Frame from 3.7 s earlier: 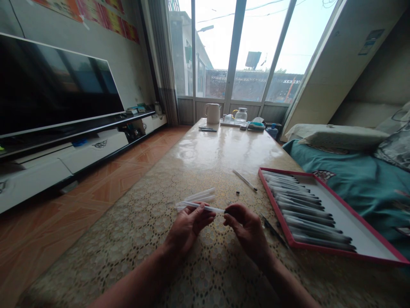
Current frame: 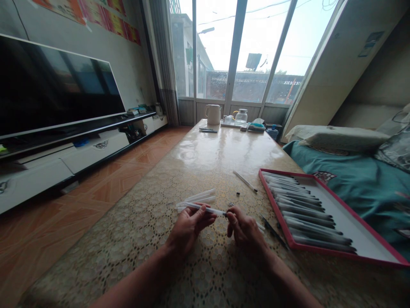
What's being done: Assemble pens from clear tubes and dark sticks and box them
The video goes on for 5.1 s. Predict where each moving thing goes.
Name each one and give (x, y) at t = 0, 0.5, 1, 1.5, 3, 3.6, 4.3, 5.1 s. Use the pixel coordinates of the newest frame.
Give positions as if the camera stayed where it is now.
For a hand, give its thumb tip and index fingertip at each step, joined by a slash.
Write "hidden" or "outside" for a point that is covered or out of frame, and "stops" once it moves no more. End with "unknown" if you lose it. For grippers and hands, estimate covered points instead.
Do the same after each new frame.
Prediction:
clear pen tube: (206, 209) (206, 208) (208, 213) (231, 195) (214, 213) (216, 217) (228, 200) (293, 180)
clear pen cap: hidden hidden hidden (207, 214) (198, 205) (205, 210) (220, 191) hidden
left hand: (208, 205)/(207, 208) (209, 206)/(207, 208) (217, 215)/(217, 213) (207, 216)/(213, 211) (204, 202)/(200, 206) (207, 207)/(207, 210) (202, 202)/(202, 193) (194, 197)/(193, 193)
right hand: (228, 215)/(227, 222) (227, 216)/(225, 221) (224, 220)/(222, 225) (239, 207)/(236, 212) (226, 221)/(227, 226) (225, 222)/(228, 232) (236, 208)/(231, 215) (303, 185)/(297, 185)

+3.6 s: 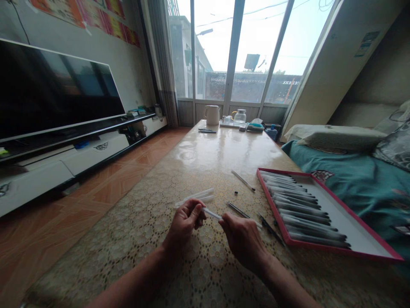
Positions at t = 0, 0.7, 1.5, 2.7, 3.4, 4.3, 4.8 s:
clear pen tube: (213, 215) (225, 198) (290, 179) hidden hidden hidden hidden
clear pen tube: hidden hidden hidden (200, 200) (199, 197) (193, 203) (213, 216)
dark ink refill: (238, 210) (238, 210) (238, 210) (238, 210) (237, 210) (219, 220) (217, 218)
clear pen cap: (203, 209) (217, 190) hidden hidden hidden hidden hidden
left hand: (205, 205)/(204, 208) (199, 200)/(199, 192) (192, 196)/(192, 192) (186, 205)/(193, 197) (196, 199)/(195, 196) (181, 194)/(182, 195) (210, 211)/(213, 213)
right hand: (222, 220)/(225, 229) (232, 206)/(228, 213) (299, 183)/(294, 184) (249, 198)/(242, 194) (251, 216)/(246, 218) (232, 227)/(230, 233) (236, 225)/(231, 215)

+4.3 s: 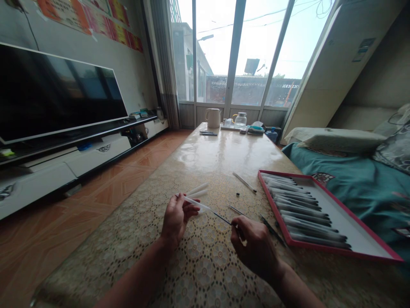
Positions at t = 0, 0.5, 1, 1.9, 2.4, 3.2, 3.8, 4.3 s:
clear pen tube: (196, 204) (216, 216) (201, 203) (207, 208) (208, 209) stops
small black end plug: (238, 195) (238, 195) (238, 195) (229, 211) (228, 212) (230, 217) (229, 216) hidden
left hand: (184, 195)/(185, 196) (214, 211)/(216, 213) (198, 202)/(202, 203) (205, 207)/(206, 206) (207, 207)/(207, 206) stops
right hand: (235, 227)/(233, 233) (239, 225)/(234, 216) (245, 202)/(241, 201) (228, 216)/(229, 215) (227, 215)/(228, 214) (231, 214)/(231, 228) (229, 217)/(229, 223) (230, 217)/(230, 228)

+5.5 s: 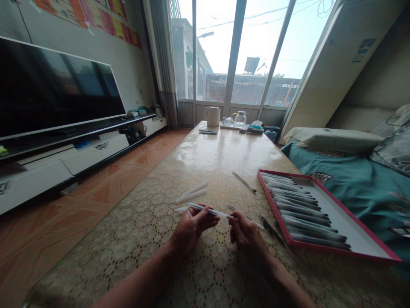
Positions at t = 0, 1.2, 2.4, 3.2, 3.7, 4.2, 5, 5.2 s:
clear pen tube: (210, 210) (232, 203) (223, 216) (219, 219) (220, 220) (223, 224) (301, 207) (301, 210)
clear pen cap: hidden (196, 209) (205, 210) (208, 211) (210, 214) (213, 218) hidden hidden
left hand: (211, 207)/(209, 209) (197, 213)/(199, 211) (208, 212)/(210, 208) (209, 207)/(210, 211) (211, 211)/(211, 213) (212, 214)/(213, 216) (195, 195)/(194, 192) (196, 195)/(194, 193)
right hand: (230, 217)/(229, 226) (238, 213)/(236, 217) (236, 224)/(233, 224) (229, 226)/(227, 231) (227, 226)/(226, 236) (229, 224)/(226, 240) (310, 209)/(304, 207) (315, 213)/(309, 209)

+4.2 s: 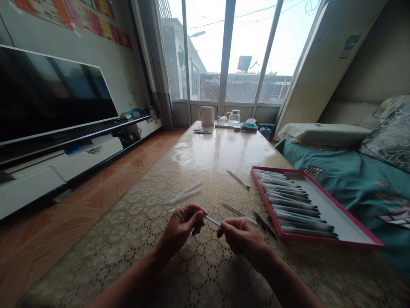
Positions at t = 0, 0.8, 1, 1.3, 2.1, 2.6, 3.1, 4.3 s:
clear pen tube: (215, 222) (291, 202) (293, 204) hidden hidden hidden hidden hidden
clear pen tube: (187, 196) (187, 196) (187, 196) (187, 196) (187, 196) (187, 203) (174, 195) (189, 199)
dark ink refill: (235, 211) (235, 211) (235, 211) (235, 211) (235, 211) (229, 203) (230, 199) (223, 207)
left hand: (204, 213)/(205, 215) (187, 195)/(186, 192) (187, 195)/(187, 193) (184, 194)/(183, 193) (181, 204)/(183, 202) (183, 205)/(186, 204) (185, 195)/(181, 193) (188, 199)/(182, 198)
right hand: (220, 222)/(219, 237) (300, 202)/(294, 200) (306, 206)/(300, 202) (293, 201)/(289, 196) (245, 214)/(243, 215) (239, 210)/(238, 213) (240, 206)/(240, 210) (236, 213)/(236, 216)

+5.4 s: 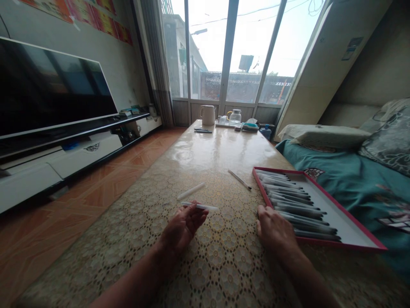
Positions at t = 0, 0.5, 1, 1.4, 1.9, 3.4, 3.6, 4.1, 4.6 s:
clear pen tube: (200, 206) (206, 212) stops
small black end plug: hidden (251, 212) (229, 215) (227, 210) (227, 215) (228, 215) (228, 216) (226, 214) hidden
left hand: (197, 204)/(197, 205) (204, 210)/(202, 209) (202, 208)/(201, 207) (201, 207)/(200, 206) (202, 208)/(201, 206) (207, 207)/(203, 208) stops
right hand: (263, 220)/(258, 212) (252, 216)/(250, 217) (228, 217)/(230, 218) (228, 217)/(228, 214) (227, 219)/(228, 220) (227, 215)/(228, 224) (230, 214)/(229, 227) (227, 217)/(227, 223) (228, 216)/(228, 226)

